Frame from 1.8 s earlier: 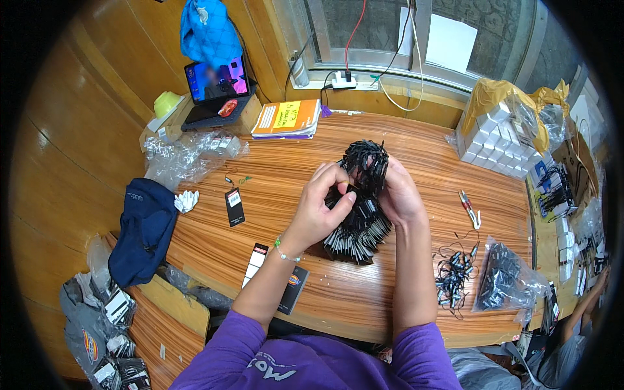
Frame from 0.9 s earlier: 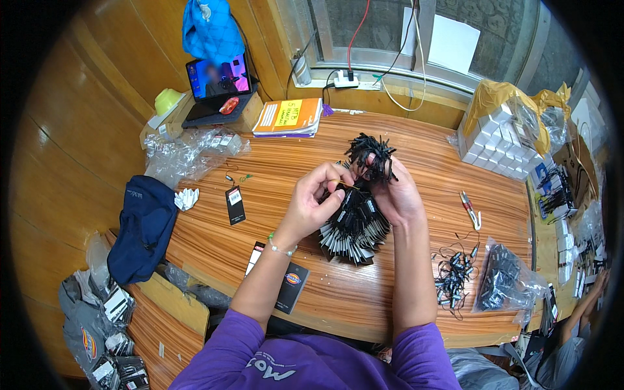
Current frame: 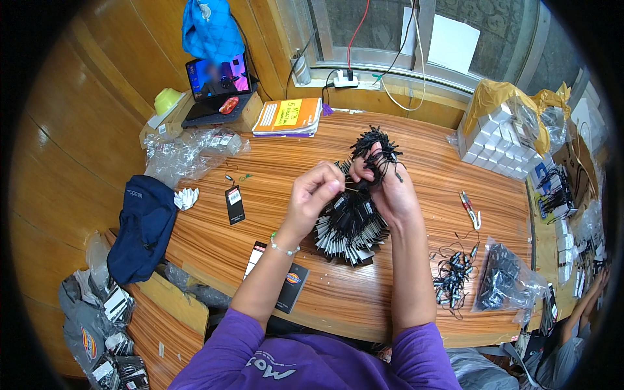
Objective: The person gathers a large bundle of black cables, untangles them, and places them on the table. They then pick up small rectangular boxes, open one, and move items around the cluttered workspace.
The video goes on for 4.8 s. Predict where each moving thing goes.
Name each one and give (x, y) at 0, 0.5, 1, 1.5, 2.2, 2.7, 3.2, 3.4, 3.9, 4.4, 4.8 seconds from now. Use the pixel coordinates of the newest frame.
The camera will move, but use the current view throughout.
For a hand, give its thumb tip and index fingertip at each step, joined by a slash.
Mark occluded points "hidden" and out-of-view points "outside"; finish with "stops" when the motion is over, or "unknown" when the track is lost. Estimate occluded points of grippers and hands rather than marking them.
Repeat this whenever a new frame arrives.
bundle of black and white hang tags with black strings: (352, 214) (344, 212) (345, 208) (345, 207) (348, 210) (345, 211) (345, 208) (343, 209) (343, 207) (343, 204) (342, 199)
left hand: (340, 185)/(331, 193) (334, 164)/(336, 146) (352, 188)/(351, 171) (353, 182)/(352, 169) (360, 180)/(362, 166) (359, 184)/(366, 164) (359, 180)/(367, 170) (359, 178)/(366, 170) (349, 158)/(355, 151) (326, 143)/(329, 131) (307, 139)/(295, 123)
right hand: (377, 143)/(369, 166) (349, 161)/(341, 162) (341, 148)/(339, 149) (339, 138)/(334, 132) (379, 152)/(373, 141) (369, 176)/(366, 176) (382, 184)/(373, 171) (378, 193)/(386, 186) (363, 183)/(391, 194) (366, 182)/(394, 191) (380, 157)/(368, 159)

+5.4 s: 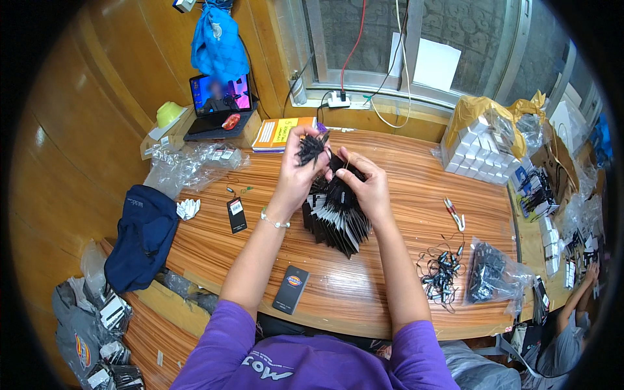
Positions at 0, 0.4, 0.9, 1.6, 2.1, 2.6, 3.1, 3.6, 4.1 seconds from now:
bundle of black and white hang tags with black strings: (335, 202) (331, 199) (329, 201) (333, 204) (334, 209) (332, 213) (328, 213) (323, 219) (322, 223)
left hand: (329, 152)/(316, 132) (342, 131)/(334, 116) (336, 136)/(329, 121) (311, 141)/(308, 133) (328, 177)/(324, 170) (331, 174)/(326, 170) (312, 179)/(306, 173) (328, 180)/(330, 175) (323, 189)/(326, 185)
right hand: (339, 173)/(343, 150) (330, 173)/(331, 157) (334, 169)/(335, 165) (336, 171)/(335, 164) (338, 173)/(335, 164) (341, 175)/(336, 166) (339, 177)/(336, 167) (336, 182)/(332, 176) (333, 194)/(326, 187)

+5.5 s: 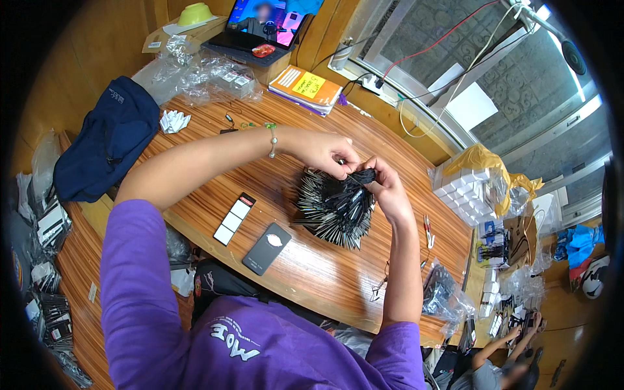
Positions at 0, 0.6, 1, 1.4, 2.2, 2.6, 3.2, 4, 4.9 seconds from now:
left hand: (340, 181)/(333, 172) (337, 175)/(335, 166) (337, 166)/(340, 159) (338, 179)/(347, 172) (346, 186)/(347, 179) (354, 185)/(342, 179) (350, 181)/(343, 175) (351, 179)/(343, 176) (343, 190)/(342, 184)
right hand: (362, 184)/(362, 173) (368, 178)/(370, 166) (371, 187)/(368, 176) (371, 196)/(363, 182) (371, 184)/(370, 172) (370, 180)/(367, 169) (381, 166)/(377, 169) (375, 174)/(376, 171) (380, 169)/(377, 164)

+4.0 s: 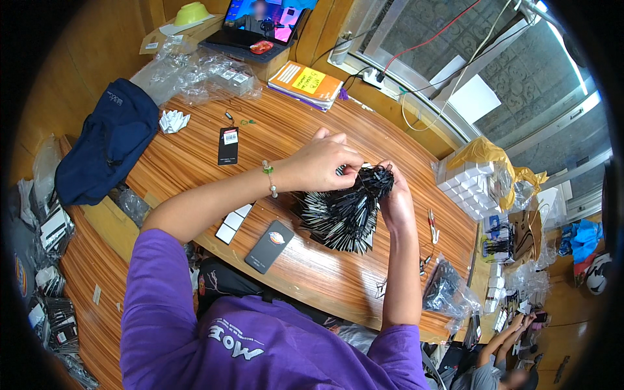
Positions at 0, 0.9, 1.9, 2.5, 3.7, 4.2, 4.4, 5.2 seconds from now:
bundle of black and white hang tags with black strings: (344, 209) (346, 208) (342, 212) (343, 210) (356, 189) (362, 184) stops
left hand: (352, 178)/(344, 175) (344, 190)/(344, 184) (369, 189)/(359, 181) (374, 173)/(366, 165) (378, 174)/(378, 163) (374, 166)/(380, 153) (366, 159)/(372, 148) (385, 139)/(386, 139)
right hand: (377, 173)/(378, 169) (382, 167)/(379, 162) (394, 169)/(386, 168) (391, 171)/(386, 169) (391, 138)/(402, 108) (398, 130)/(413, 104) (398, 131)/(409, 106) (394, 130)/(407, 111)

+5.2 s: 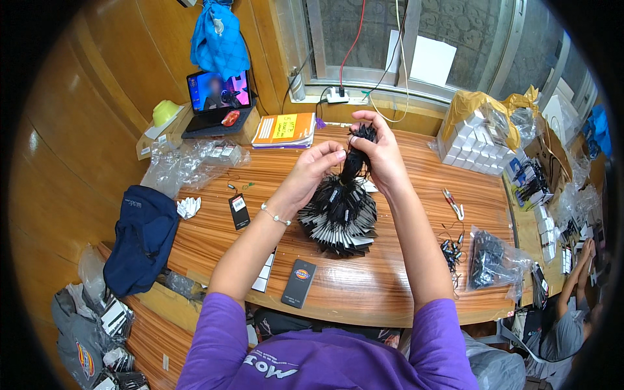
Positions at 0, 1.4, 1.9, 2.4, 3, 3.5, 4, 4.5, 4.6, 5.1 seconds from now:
bundle of black and white hang tags with black strings: (340, 203) (340, 206) (335, 206) (328, 207) (327, 208) (328, 208) (329, 206) (330, 196) (323, 188) (180, 207)
left hand: (344, 154)/(347, 152) (347, 195)/(336, 169) (336, 182)/(340, 173) (344, 145)/(338, 149) (328, 145)/(325, 124) (336, 184)/(329, 176) (339, 174)/(341, 174) (320, 148)/(324, 137) (306, 138)/(311, 132) (88, 126)/(95, 129)
right hand: (351, 141)/(355, 117) (350, 144)/(350, 124) (335, 138)/(332, 120) (350, 184)/(351, 183) (331, 184)/(331, 177) (332, 172)/(333, 167) (377, 142)/(373, 137) (387, 139)/(381, 137) (385, 139)/(380, 136) (375, 137)/(367, 132)

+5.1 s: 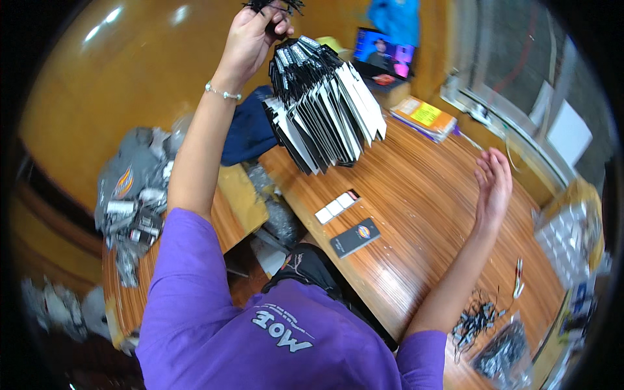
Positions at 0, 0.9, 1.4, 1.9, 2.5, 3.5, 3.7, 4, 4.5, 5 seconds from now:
bundle of black and white hang tags with black strings: (314, 97) (155, 225) (185, 203) stops
left hand: (273, 2)/(278, 8) (126, 175)/(121, 173) (150, 162)/(148, 166) (160, 151)/(150, 146) (272, 194)/(269, 188) (275, 209)/(274, 205) (277, 209)/(271, 210) (275, 210)/(268, 212) (275, 212)/(271, 214) (278, 212)/(273, 216)
right hand: (495, 157)/(491, 150) (499, 162)/(494, 157) (485, 220)/(483, 217) (459, 246)/(459, 248) (442, 207)/(442, 207) (443, 207)/(442, 206) (441, 207)/(440, 208) stops

